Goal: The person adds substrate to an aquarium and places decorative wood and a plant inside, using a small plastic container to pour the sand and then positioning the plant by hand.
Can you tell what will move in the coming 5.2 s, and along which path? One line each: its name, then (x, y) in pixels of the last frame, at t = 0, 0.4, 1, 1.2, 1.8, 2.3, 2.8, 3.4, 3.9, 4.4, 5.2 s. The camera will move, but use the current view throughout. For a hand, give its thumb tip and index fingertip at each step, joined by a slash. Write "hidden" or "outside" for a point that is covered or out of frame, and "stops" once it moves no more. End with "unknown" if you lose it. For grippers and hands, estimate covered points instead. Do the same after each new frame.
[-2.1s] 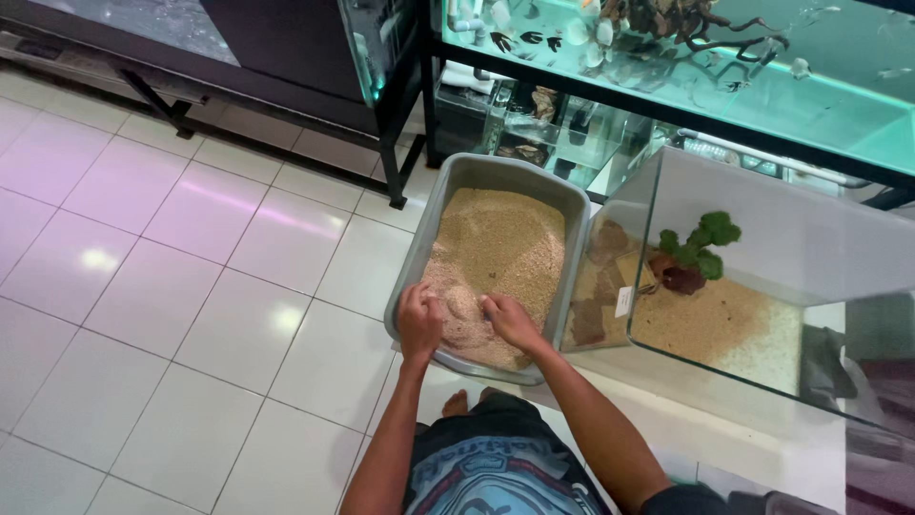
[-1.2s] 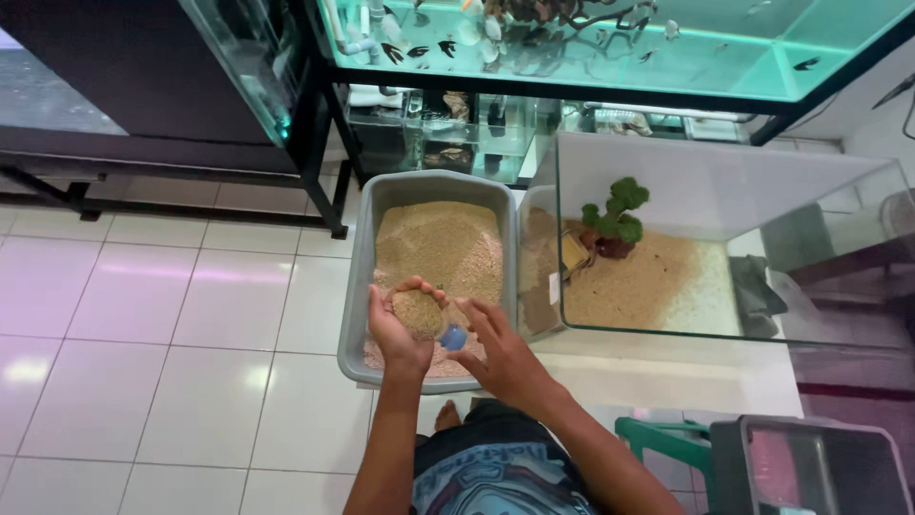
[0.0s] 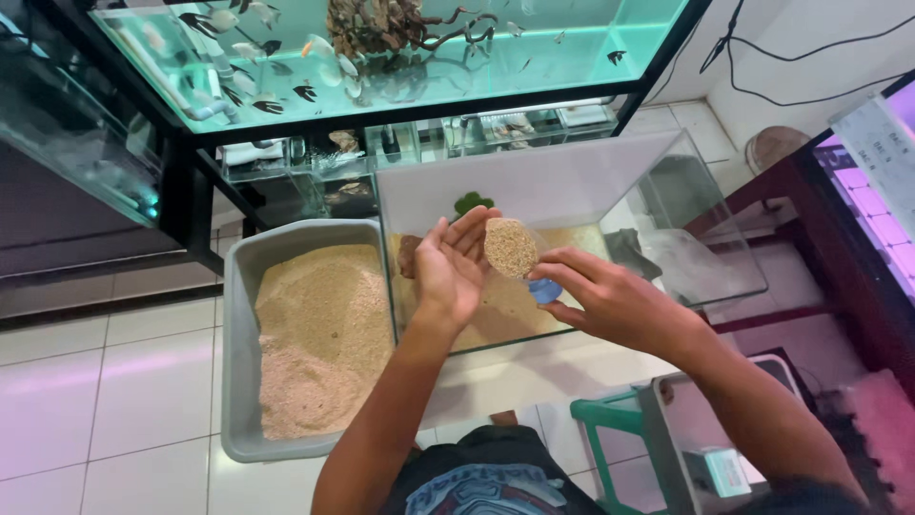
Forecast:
clear bottle-top scoop with blue cap: (516, 255) (608, 226) (550, 223) (503, 210) (470, 193) (529, 144) (550, 182) (538, 238) (500, 247) (509, 256) (419, 231)
left hand: (445, 220)/(483, 209) (554, 253)/(552, 251) (561, 243)/(555, 224) (522, 222)/(517, 206) (471, 215)/(465, 190) (491, 133)/(504, 144) (523, 154)/(525, 163) (467, 166)/(471, 166) (451, 178)/(454, 184) (455, 181)/(458, 187) (379, 187)/(380, 173)
right hand: (544, 298)/(532, 272) (633, 265)/(625, 242) (566, 268)/(559, 240) (520, 256)/(511, 226) (495, 228)/(484, 218) (551, 185)/(539, 165) (569, 229)/(556, 196) (569, 264)/(557, 246) (532, 261)/(519, 253) (534, 264)/(520, 259) (453, 254)/(436, 236)

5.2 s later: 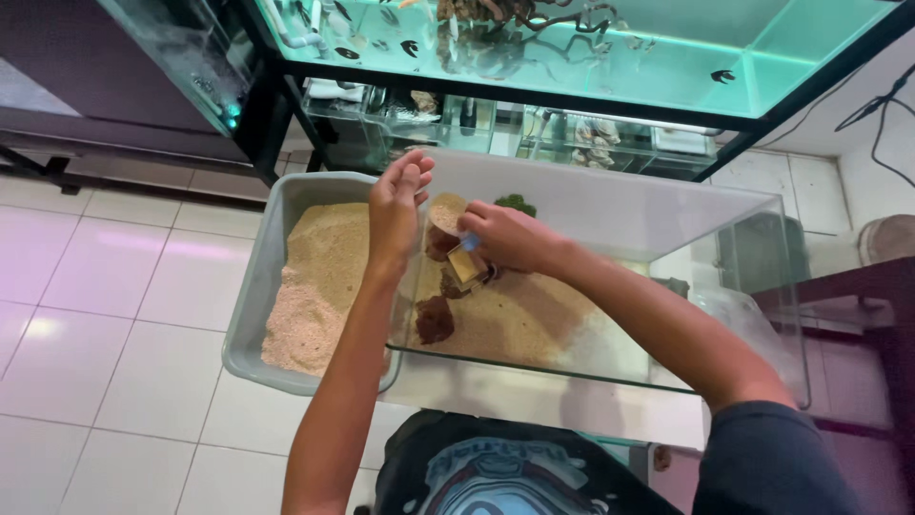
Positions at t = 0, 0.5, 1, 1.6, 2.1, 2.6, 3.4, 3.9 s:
clear bottle-top scoop with blue cap: (450, 219) (445, 222) (450, 225) (454, 226) (460, 226) (460, 221) (478, 252) (494, 284)
left hand: (413, 166)/(421, 151) (406, 177)/(416, 162) (402, 179)/(414, 165) (402, 181)/(414, 166) (401, 181)/(413, 166) (400, 182)/(414, 167) (466, 228)/(465, 187) (481, 260)/(497, 252)
right hand: (477, 252)/(465, 229) (465, 249)/(460, 228) (468, 253)/(467, 236) (462, 239)/(471, 230) (464, 223)/(473, 223) (467, 223)/(472, 222) (501, 292)/(485, 266) (513, 324)/(508, 306)

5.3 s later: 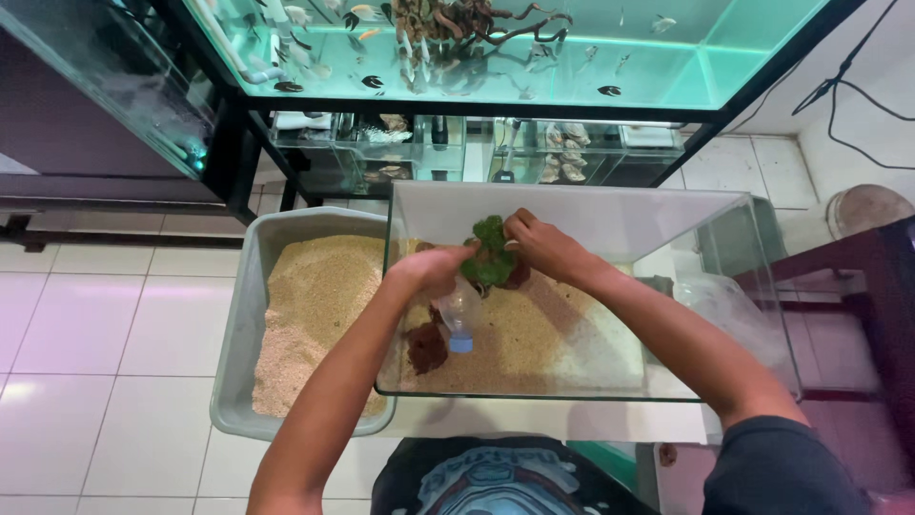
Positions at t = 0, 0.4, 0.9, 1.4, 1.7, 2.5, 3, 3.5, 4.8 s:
left hand: (454, 277)/(474, 268) (451, 276)/(469, 267) (454, 281)/(475, 253) (437, 266)/(441, 257) (444, 275)/(458, 263) (456, 281)/(477, 251) (454, 278)/(473, 253) (443, 265)/(441, 261) (458, 277)/(481, 255)

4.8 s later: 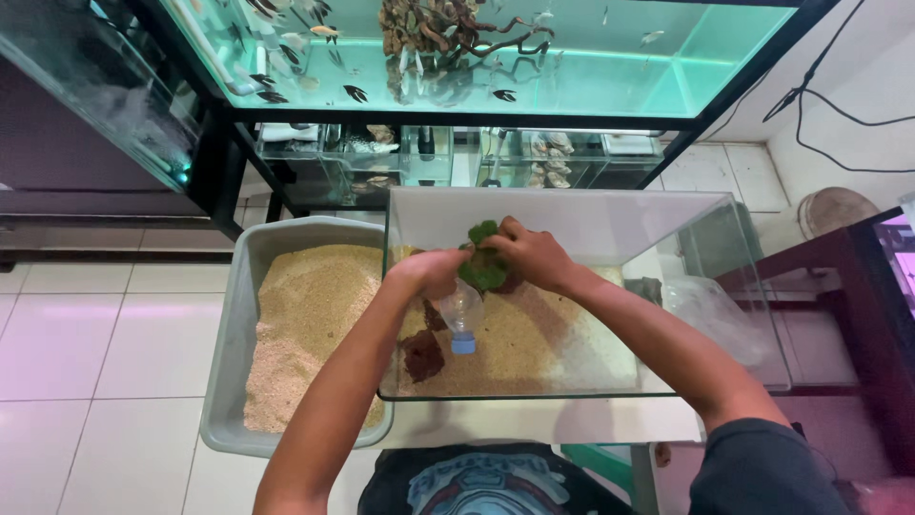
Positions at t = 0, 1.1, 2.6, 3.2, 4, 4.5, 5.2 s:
clear bottle-top scoop with blue cap: (460, 310) (459, 313) (462, 313) (462, 315) (461, 311) (469, 299) (369, 351)
left hand: (451, 283)/(473, 261) (438, 285)/(450, 272) (434, 270)/(420, 268) (438, 276)/(434, 274) (449, 289)/(457, 271) (449, 282)/(476, 250) (336, 335)/(351, 301)
right hand: (497, 257)/(487, 245) (492, 258)/(484, 253) (505, 254)/(506, 246) (502, 246)/(496, 228) (500, 251)/(485, 235) (505, 294)/(500, 261) (399, 394)/(382, 347)

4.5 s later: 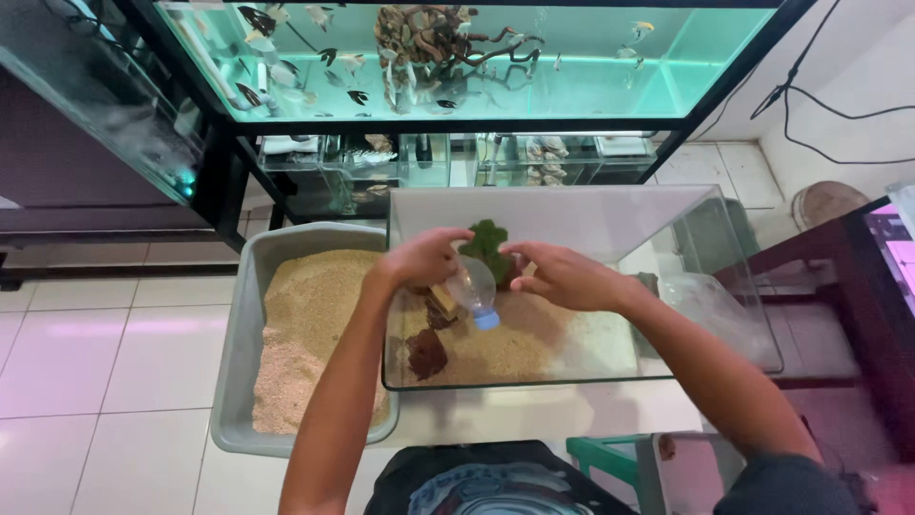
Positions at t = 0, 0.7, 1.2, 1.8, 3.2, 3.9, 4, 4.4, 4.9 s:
clear bottle-top scoop with blue cap: (473, 290) (381, 336) (233, 374) (313, 302) (279, 393) (283, 383) (281, 379) (287, 378) (288, 384)
left hand: (454, 274)/(479, 243) (349, 321)/(362, 289) (202, 373)/(215, 340) (298, 394)/(294, 382) (206, 381)/(243, 362) (223, 362)/(272, 341) (229, 356)/(271, 338) (232, 360)/(272, 341) (220, 356)/(282, 340)
right hand: (507, 281)/(502, 251) (411, 375)/(393, 331) (262, 403)/(247, 354) (323, 325)/(324, 300) (306, 404)/(304, 386) (303, 403)/(302, 378) (301, 399)/(301, 372) (301, 394)/(299, 390) (302, 403)/(305, 391)

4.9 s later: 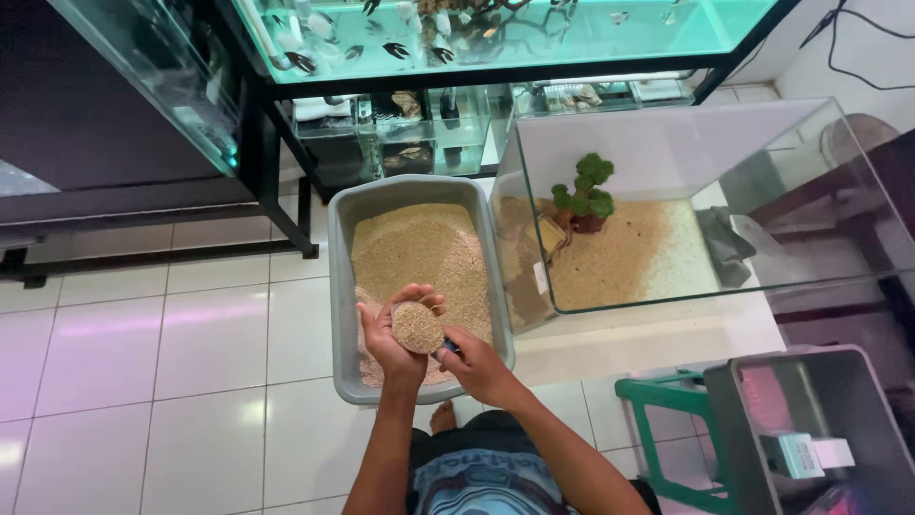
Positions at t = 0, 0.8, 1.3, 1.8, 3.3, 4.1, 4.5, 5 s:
clear bottle-top scoop with blue cap: (422, 330) (600, 274) (656, 203) (672, 226) (620, 197) (618, 198) stops
left hand: (357, 307)/(416, 287) (551, 222)/(597, 227) (585, 152)/(629, 149) (618, 158)/(618, 159) (611, 195)/(607, 189) (609, 200)/(596, 193) stops
right hand: (442, 347)/(436, 336) (633, 334)/(624, 297) (675, 248)/(672, 216) (699, 260)/(688, 238) (633, 206)/(613, 198) (624, 211)/(609, 193) stops

